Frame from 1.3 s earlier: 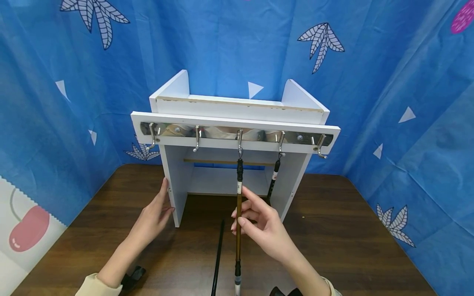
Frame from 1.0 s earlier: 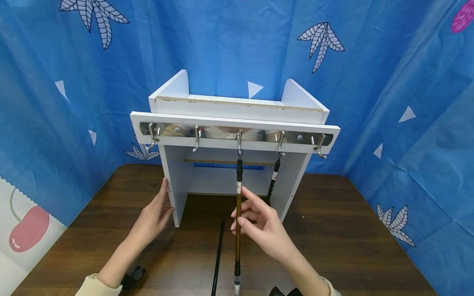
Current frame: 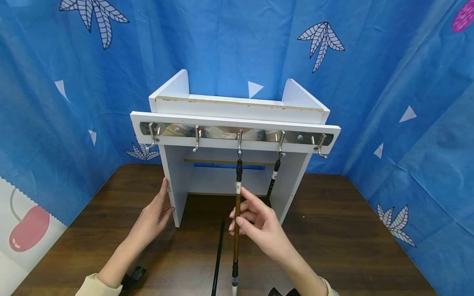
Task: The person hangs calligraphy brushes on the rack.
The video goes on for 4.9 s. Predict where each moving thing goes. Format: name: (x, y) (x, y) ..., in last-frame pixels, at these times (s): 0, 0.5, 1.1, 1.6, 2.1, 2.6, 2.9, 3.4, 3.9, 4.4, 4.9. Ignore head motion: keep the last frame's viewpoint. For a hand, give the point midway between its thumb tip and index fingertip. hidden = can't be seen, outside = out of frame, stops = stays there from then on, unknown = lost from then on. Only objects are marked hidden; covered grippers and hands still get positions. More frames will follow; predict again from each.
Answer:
brown-handled calligraphy brush: (237, 228) (236, 225) (234, 222) (235, 217) (235, 213) (235, 209) (234, 208) (234, 206) stops

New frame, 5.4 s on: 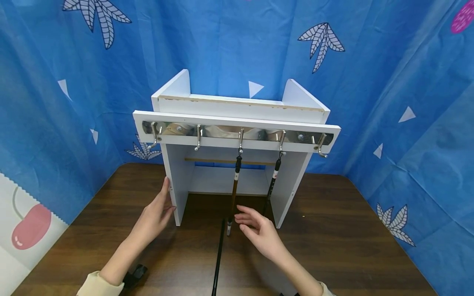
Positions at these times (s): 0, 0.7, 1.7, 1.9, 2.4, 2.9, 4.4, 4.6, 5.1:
left hand: (168, 196) (168, 197) (169, 196) (169, 196) (168, 194) (168, 193) (203, 219) (206, 222) (214, 236)
right hand: (237, 218) (254, 248) (292, 240) (294, 234) (301, 202) (300, 187) (296, 182) stops

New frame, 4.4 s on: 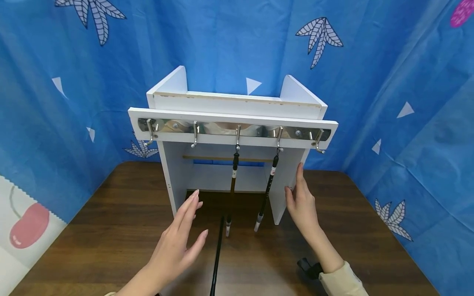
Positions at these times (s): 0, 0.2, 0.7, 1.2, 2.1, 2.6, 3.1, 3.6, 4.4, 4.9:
black calligraphy brush: (217, 261) (217, 261) (217, 261) (217, 261) (217, 261) (212, 259) (211, 259) (208, 260) (208, 260) (204, 254)
left hand: (200, 217) (203, 220) (212, 233) (217, 242) (221, 256) (216, 253) (217, 251) (214, 250) (213, 251) (208, 243)

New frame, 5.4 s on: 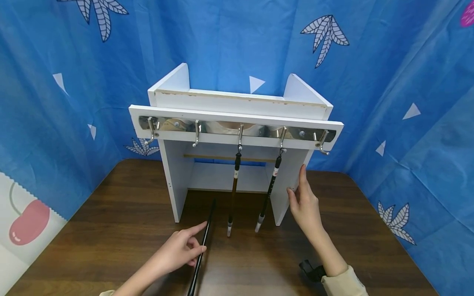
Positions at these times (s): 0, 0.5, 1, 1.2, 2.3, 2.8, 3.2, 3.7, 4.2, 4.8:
black calligraphy brush: (202, 248) (203, 243) (200, 241) (200, 240) (196, 231) (193, 228) (192, 225) (192, 224) (189, 220) (186, 216)
left hand: (206, 238) (206, 233) (203, 232) (202, 231) (197, 221) (195, 218) (192, 216) (191, 218) (188, 215) (184, 211)

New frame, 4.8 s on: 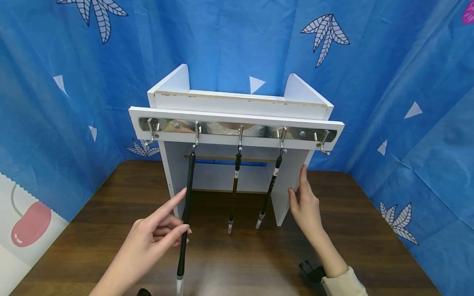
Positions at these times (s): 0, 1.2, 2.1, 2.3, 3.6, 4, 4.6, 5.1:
black calligraphy brush: (187, 217) (188, 214) (191, 211) (192, 209) (193, 200) (194, 198) (195, 195) (195, 194)
left hand: (185, 212) (186, 206) (189, 202) (190, 200) stops

